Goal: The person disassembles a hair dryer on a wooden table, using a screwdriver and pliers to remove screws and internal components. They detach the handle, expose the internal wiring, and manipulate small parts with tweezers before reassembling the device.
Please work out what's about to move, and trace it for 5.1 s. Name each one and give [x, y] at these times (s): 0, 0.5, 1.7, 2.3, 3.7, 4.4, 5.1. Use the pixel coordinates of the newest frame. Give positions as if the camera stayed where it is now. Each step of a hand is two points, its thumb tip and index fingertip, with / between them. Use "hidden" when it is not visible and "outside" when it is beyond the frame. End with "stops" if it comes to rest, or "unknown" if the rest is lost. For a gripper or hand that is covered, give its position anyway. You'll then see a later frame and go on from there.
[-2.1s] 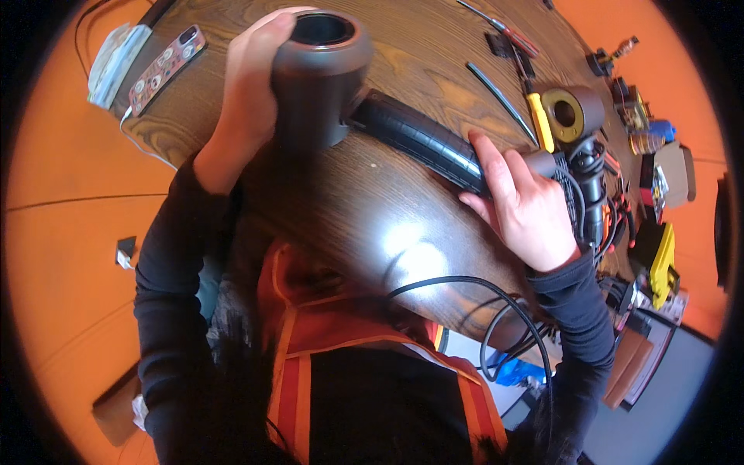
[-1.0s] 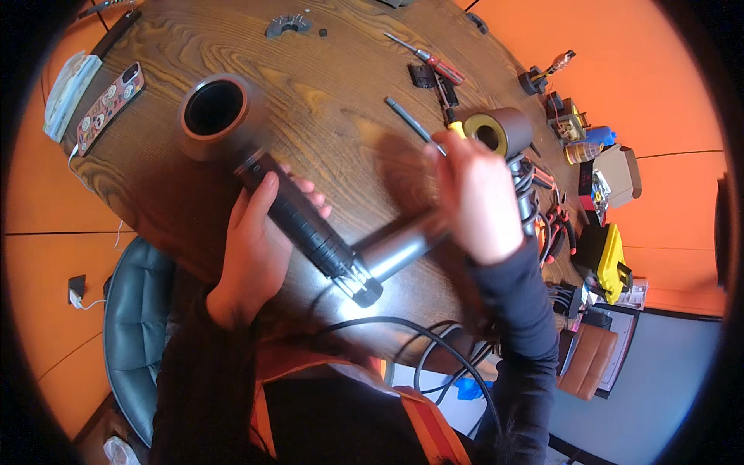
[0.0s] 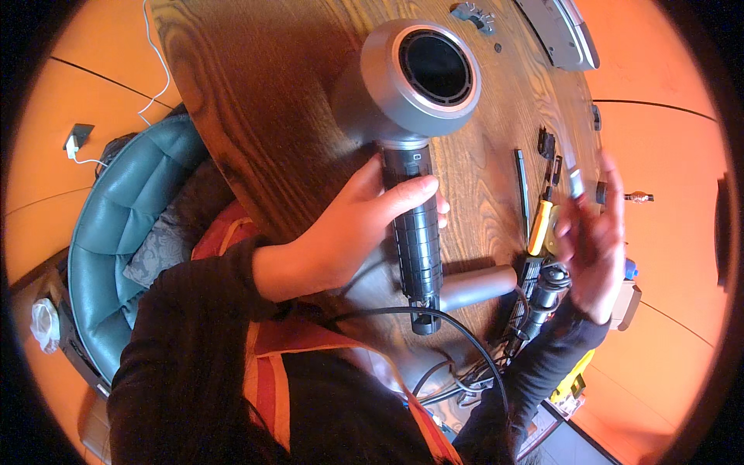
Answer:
gray hair dryer body: [401, 119] [407, 120] hidden [411, 118] [427, 117] [447, 156] [445, 158]
red-handled screwdriver: [577, 186] [580, 252] [527, 150] [495, 138] [583, 221] [500, 291] [522, 277]
black ribbed handle cover: [416, 232] [420, 237] hidden [413, 245] [379, 261] [389, 278] [388, 273]
right hand: [600, 206]/[598, 159] [646, 261]/[627, 226] [562, 162]/[667, 130] unknown

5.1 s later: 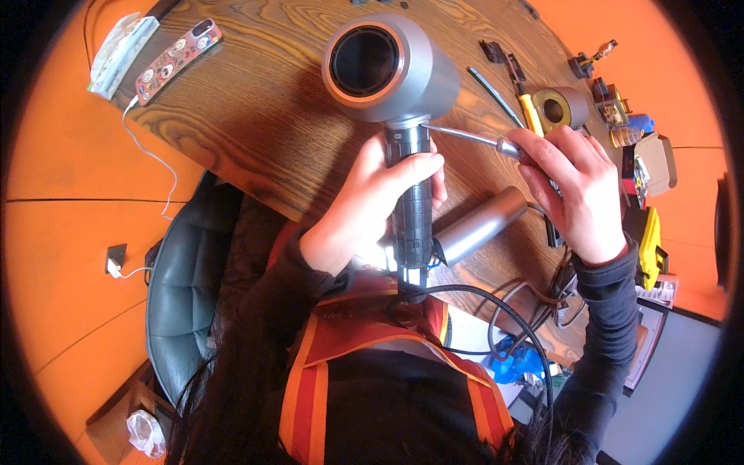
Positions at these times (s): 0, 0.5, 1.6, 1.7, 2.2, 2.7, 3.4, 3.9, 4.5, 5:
gray hair dryer body: [401, 102] [396, 103] [392, 109] [393, 109] [375, 92] [368, 89] [342, 82] [334, 82] [333, 81] [327, 55]
red-handled screwdriver: [514, 150] [499, 110] [489, 99] [490, 99] [512, 73] [470, 122] [465, 130] stops
black ribbed handle cover: [412, 212] [406, 209] [397, 209] [398, 210] [399, 202] [399, 197] [400, 181] [402, 176] [403, 176] [409, 134]
left hand: [436, 155]/[434, 148] [428, 148]/[424, 152] [427, 151]/[421, 162] [425, 151]/[420, 162] [402, 131]/[410, 133] [400, 125]/[402, 132] [374, 117]/[383, 113] [370, 113]/[378, 107] [372, 109]/[382, 105] [380, 112]/[384, 81]
right hand: [530, 169]/[520, 138] [533, 114]/[501, 90] [502, 117]/[497, 89] [500, 117]/[496, 90] [519, 96]/[511, 60] [482, 137]/[475, 118] [622, 459]/outside [621, 445]/[601, 461] [559, 443]/[560, 427] [448, 206]/[450, 147]

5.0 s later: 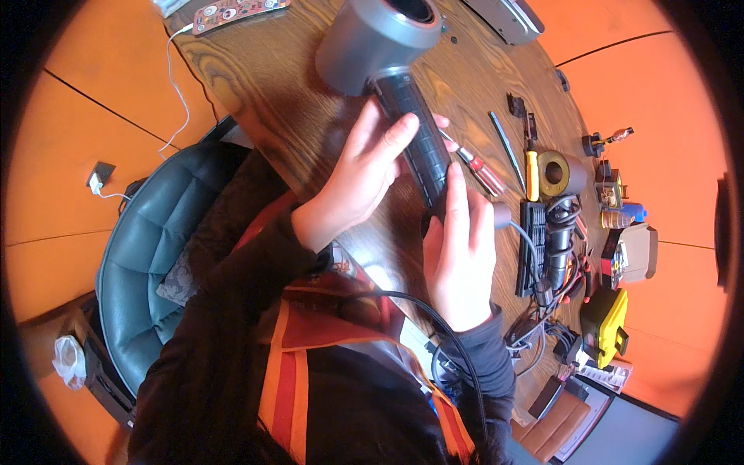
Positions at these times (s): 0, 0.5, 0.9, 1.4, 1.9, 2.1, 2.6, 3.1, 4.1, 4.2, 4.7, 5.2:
gray hair dryer body: [379, 53] [407, 43] [386, 68] [381, 73] [387, 74] [392, 70] [365, 60] [332, 64] [354, 60] [361, 64] [354, 71] [337, 70]
red-handled screwdriver: [473, 163] [473, 163] [473, 163] [473, 163] [473, 163] [473, 163] [478, 149] [484, 218] [460, 198] [459, 195] [479, 195] [473, 124]
black ribbed handle cover: [423, 145] [438, 141] [425, 154] [425, 154] [428, 157] [429, 159] [425, 141] [414, 130] [430, 130] [432, 131] [428, 129] [424, 138]
left hand: [406, 117]/[417, 95] [431, 136]/[426, 86] [404, 150]/[419, 117] [405, 148]/[420, 120] [413, 152]/[424, 124] [416, 143]/[427, 111] [418, 134]/[403, 100] [409, 126]/[381, 88] [412, 129]/[397, 88] [415, 133]/[399, 90] [409, 130]/[400, 89] [389, 120]/[400, 96]
right hand: [436, 223]/[456, 167] [441, 226]/[473, 166] [449, 225]/[461, 170] [455, 227]/[462, 171] [447, 232]/[464, 177] [444, 229]/[465, 168] [487, 164]/[488, 155] [476, 235]/[490, 193] [458, 220]/[467, 175] [457, 218]/[466, 173] [484, 212]/[481, 181] [480, 143]/[485, 131]

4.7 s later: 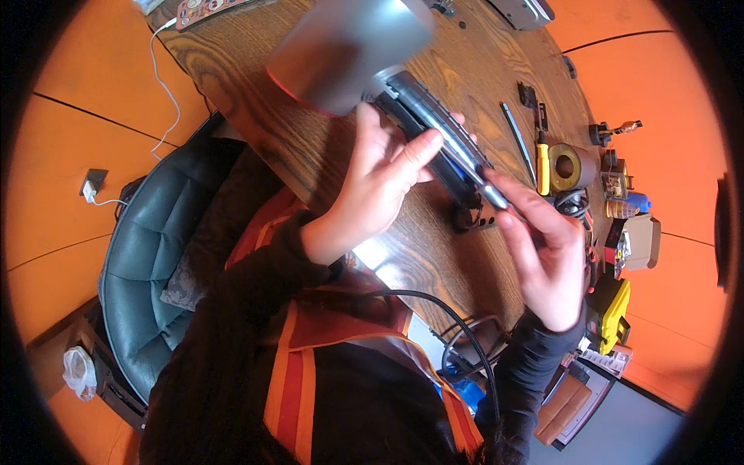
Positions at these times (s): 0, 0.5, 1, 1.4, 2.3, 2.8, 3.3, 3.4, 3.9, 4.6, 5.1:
gray hair dryer body: [360, 63] [341, 62] [354, 61] [363, 67] [345, 75] [362, 71] [363, 73] [368, 76] [366, 79] [388, 74] [385, 73]
red-handled screwdriver: [498, 201] [484, 115] stops
black ribbed handle cover: [444, 128] [439, 137] [443, 139] [448, 138] [572, 164] [517, 170] [530, 185] [533, 184] [455, 188] [451, 174] [443, 173]
left hand: [423, 130]/[413, 83] [402, 118]/[411, 90] [416, 130]/[416, 94] [430, 144]/[419, 97] [411, 143]/[408, 86] [435, 167]/[416, 97] [439, 172]/[422, 100] [441, 175]/[418, 104] [336, 107]/[423, 86] [343, 121]/[447, 88] [348, 124]/[445, 91]
right hand: [502, 219]/[500, 185] [491, 136]/[497, 123] [492, 183]/[499, 140] [483, 203]/[481, 147] [568, 228]/[572, 180] [507, 237]/[525, 194] [520, 263]/[523, 209] [519, 258]/[525, 209] [455, 245]/[495, 198] [453, 231]/[488, 183] [447, 233]/[480, 184]

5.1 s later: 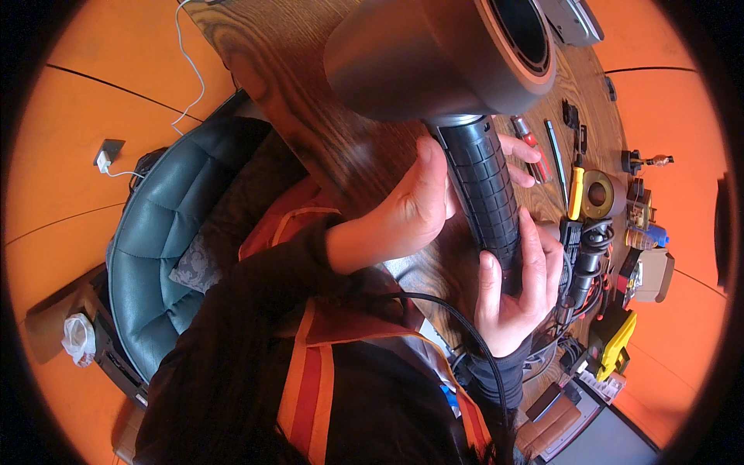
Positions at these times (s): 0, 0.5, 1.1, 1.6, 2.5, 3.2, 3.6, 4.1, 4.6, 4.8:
gray hair dryer body: [446, 79] [449, 79] [413, 110] [415, 112] [404, 121] [403, 115] [385, 84] [359, 96] [365, 77] [362, 77]
black ribbed handle cover: [486, 192] [486, 188] [459, 196] [452, 200] [453, 210] [455, 217] [435, 204] [415, 220] [421, 205] [420, 207]
left hand: [404, 135]/[503, 107] [433, 135]/[504, 128] [407, 191]/[427, 201] [393, 157]/[432, 12] [399, 150]/[434, 13] [405, 118]/[420, 5] [320, 122]/[352, 3] [288, 164]/[330, 19] [317, 78]/outside [306, 73]/outside
right hand: [480, 253]/[522, 210] [476, 254]/[524, 207] [468, 254]/[501, 206] [455, 260]/[488, 214] [460, 273]/[496, 217] [460, 297]/[495, 236] [458, 285]/[501, 242] [432, 294]/[476, 257] [442, 295]/[487, 263] [449, 292]/[490, 262]

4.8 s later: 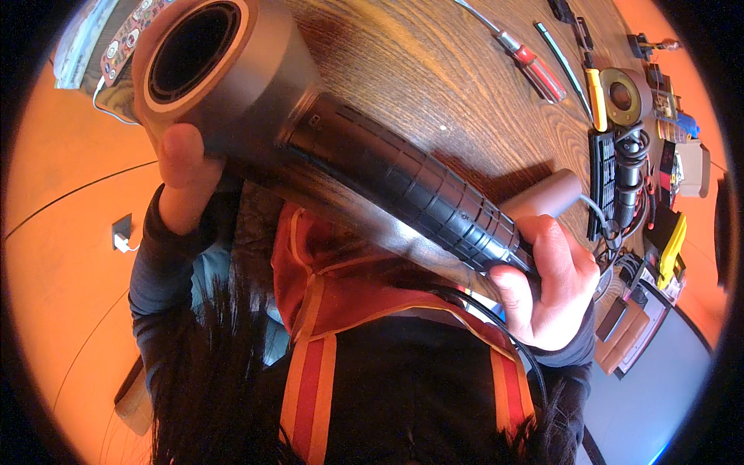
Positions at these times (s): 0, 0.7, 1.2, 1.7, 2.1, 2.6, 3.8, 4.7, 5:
gray hair dryer body: [256, 100] [278, 118] [300, 93] [293, 85] [260, 125] [278, 126] [269, 95] [305, 44] [312, 54]
black ribbed handle cover: [414, 188] [427, 196] [422, 174] [436, 164] [493, 146] [479, 196] [471, 158] outside outside
silver handle sleeve with power cord: [539, 200] [539, 200] [539, 200] [539, 200] [539, 200] [539, 200] [539, 200] [525, 135] [493, 91]
left hand: [185, 155]/[193, 9] [217, 213]/[198, 18] [322, 235]/[345, 182] [258, 157]/[128, 115] [268, 73]/[198, 30] [310, 89]/[210, 22] [263, 70]/[203, 20] [240, 8]/outside outside
right hand: [471, 280]/[513, 229] [460, 275]/[504, 231] [461, 259]/[499, 217] [479, 252]/[523, 205] [566, 255]/[653, 137] [715, 283]/[621, 98] unknown

